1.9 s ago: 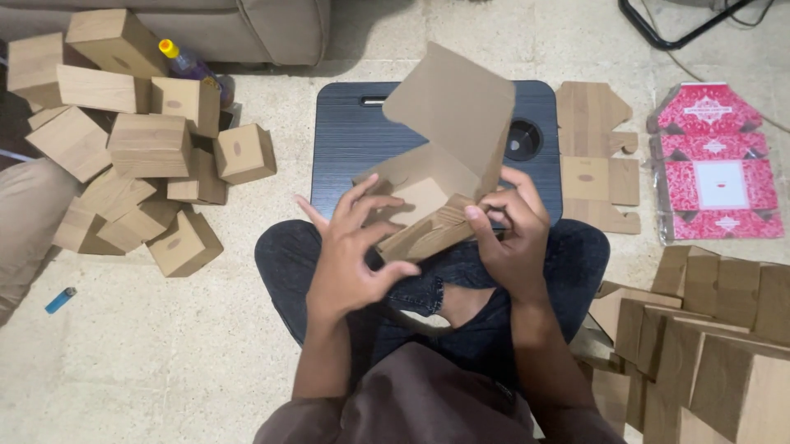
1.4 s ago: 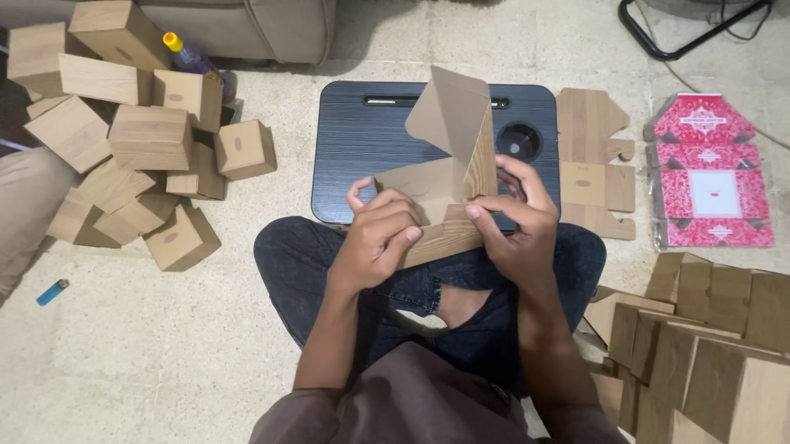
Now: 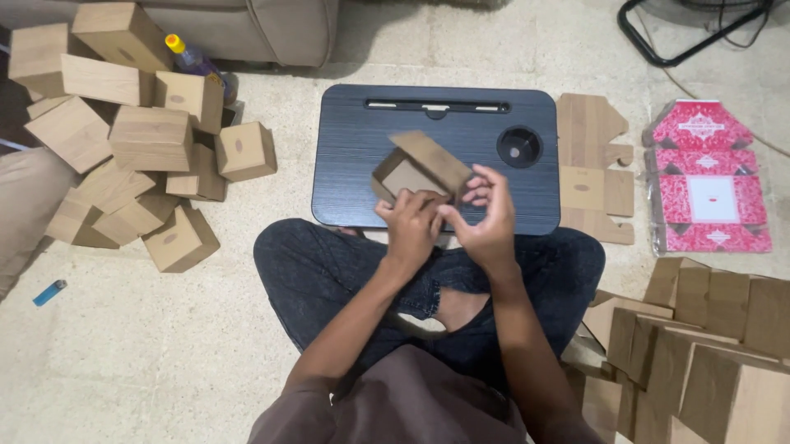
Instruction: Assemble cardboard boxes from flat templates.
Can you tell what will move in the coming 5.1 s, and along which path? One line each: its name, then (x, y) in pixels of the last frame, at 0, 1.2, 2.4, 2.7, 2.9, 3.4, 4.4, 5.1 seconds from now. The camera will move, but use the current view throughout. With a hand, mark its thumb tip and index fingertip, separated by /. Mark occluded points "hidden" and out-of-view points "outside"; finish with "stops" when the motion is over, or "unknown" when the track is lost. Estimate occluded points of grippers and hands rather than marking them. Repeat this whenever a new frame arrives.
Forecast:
wood-patterned cardboard box: (420, 176) (440, 174) (433, 174) (432, 173) (431, 171) (430, 172) (426, 169) (422, 173)
left hand: (443, 210)/(439, 206) (408, 181)/(397, 146) (397, 186)/(388, 152) (388, 186)/(389, 152) (386, 185)/(392, 150) (387, 187)/(384, 149) (403, 186)/(371, 137) (382, 179)/(385, 168)
right hand: (439, 206)/(479, 166) (479, 175)/(476, 176) (468, 186)/(469, 185) (463, 185)/(465, 186) (461, 186)/(466, 186) (462, 188)/(467, 190) (456, 170)/(455, 159) (456, 160)/(457, 156)

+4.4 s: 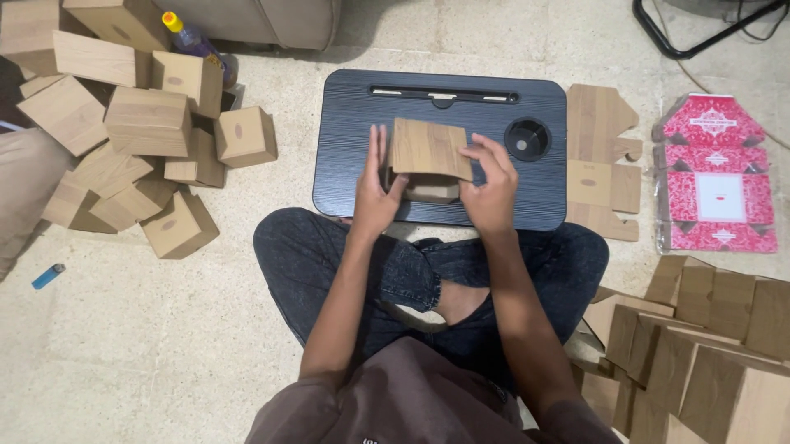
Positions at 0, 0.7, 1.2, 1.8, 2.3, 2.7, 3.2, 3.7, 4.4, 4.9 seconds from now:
left hand: (406, 177)/(375, 125) (385, 169)/(388, 158) (381, 163)/(391, 154) (381, 168)/(388, 154) (382, 164)/(388, 155) (398, 174)/(391, 155) (387, 171)/(388, 158) (396, 170)/(395, 152) (389, 168)/(392, 147) (385, 170)/(388, 148)

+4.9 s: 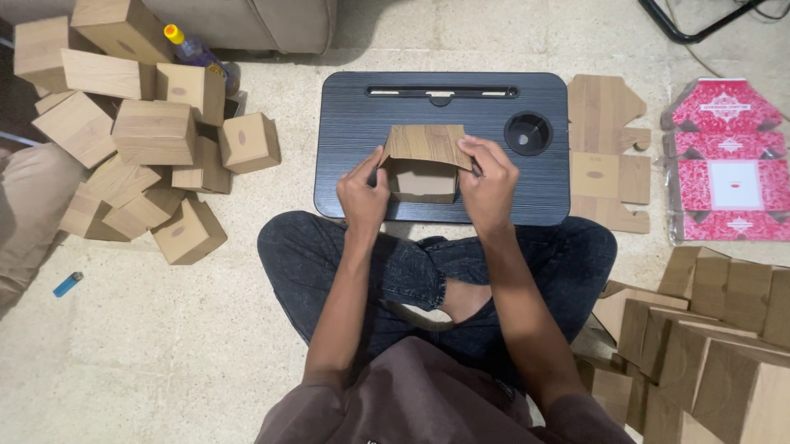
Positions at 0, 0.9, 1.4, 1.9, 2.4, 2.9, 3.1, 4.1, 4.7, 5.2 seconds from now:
wood-patterned cardboard box: (426, 163) (420, 163) (435, 162) (436, 163) (439, 158) (440, 147) (438, 147) (443, 205) (450, 211) (444, 192)
left hand: (382, 170)/(384, 149) (389, 172)/(384, 148) (395, 168)/(392, 159) (391, 171)/(393, 161) (400, 184)/(389, 148) (424, 173)/(426, 150) (422, 173)/(424, 154) (412, 130)/(418, 131) (420, 146)/(427, 142) (443, 138)/(440, 128)
right hand: (461, 153)/(459, 145) (431, 162)/(433, 124) (396, 153)/(392, 159) (395, 153)/(396, 163) (398, 187)/(374, 150) (460, 178)/(454, 153) (457, 177)/(456, 149) (467, 130)/(466, 122) (475, 140)/(472, 130) (444, 145)/(444, 119)

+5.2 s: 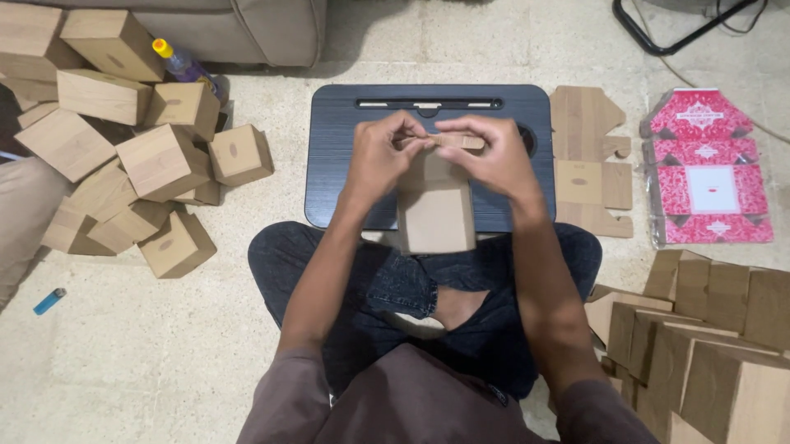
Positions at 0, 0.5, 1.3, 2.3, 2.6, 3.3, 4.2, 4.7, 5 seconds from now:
wood-patterned cardboard box: (436, 197) (428, 183) (428, 173) (427, 170) (426, 169) (426, 167) stops
left hand: (434, 146)/(431, 136) (408, 126)/(418, 99) (397, 179)/(384, 136) (393, 184)/(391, 171) (390, 179)/(379, 158) (387, 180)/(383, 160) (381, 182)/(377, 157) (384, 171)/(380, 149) (385, 171)/(379, 151)
right hand: (435, 152)/(434, 127) (470, 138)/(454, 96) (476, 168)/(474, 166) (461, 169)/(478, 171) (459, 169)/(478, 173) (454, 168)/(474, 172) (447, 167)/(468, 170) (454, 168)/(472, 171) (446, 168)/(462, 167)

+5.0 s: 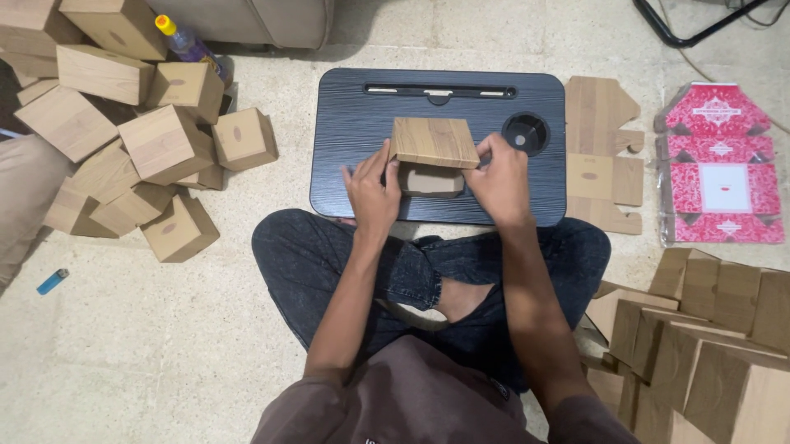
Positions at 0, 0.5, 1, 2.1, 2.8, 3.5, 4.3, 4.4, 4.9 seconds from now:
wood-patterned cardboard box: (433, 155) (440, 164) (436, 169) (438, 168) (445, 158) (443, 163) (463, 191) (480, 221) (643, 230)
left hand: (394, 163)/(389, 141) (395, 167)/(394, 145) (386, 168)/(387, 145) (390, 169)/(387, 143) (428, 186)/(434, 169) (430, 163)/(402, 131) (454, 197)/(427, 155) (476, 236)/(444, 179) (640, 246)/(608, 195)
right hand: (457, 161)/(474, 161) (398, 163)/(384, 161) (403, 156)/(399, 158) (403, 153)/(402, 158) (443, 197)/(428, 177) (474, 156)/(497, 129) (489, 199)/(514, 163) (494, 240)/(537, 195) (667, 296)/(726, 297)

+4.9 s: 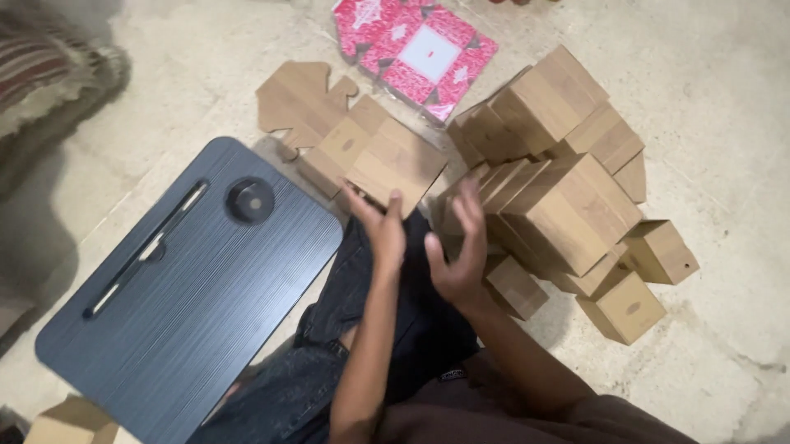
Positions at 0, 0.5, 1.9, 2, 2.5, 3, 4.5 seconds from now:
wood-patterned cardboard box: (395, 168) (441, 170) (449, 172) stops
flat wood-patterned box template: (326, 131) (326, 131) (316, 110) (304, 86) (185, 272) (219, 335) (220, 357)
left hand: (398, 191)/(343, 179) (451, 190)/(405, 159) (334, 141)/(296, 151) (342, 135)/(313, 137) (221, 299)/(205, 294) (214, 371)/(203, 364) (159, 350)/(144, 323)
right hand: (427, 234)/(454, 196) (430, 264)/(431, 239) (363, 98)/(367, 94) (348, 86)/(354, 85) (237, 363)/(226, 354) (219, 308)/(188, 256) (218, 344)/(168, 320)

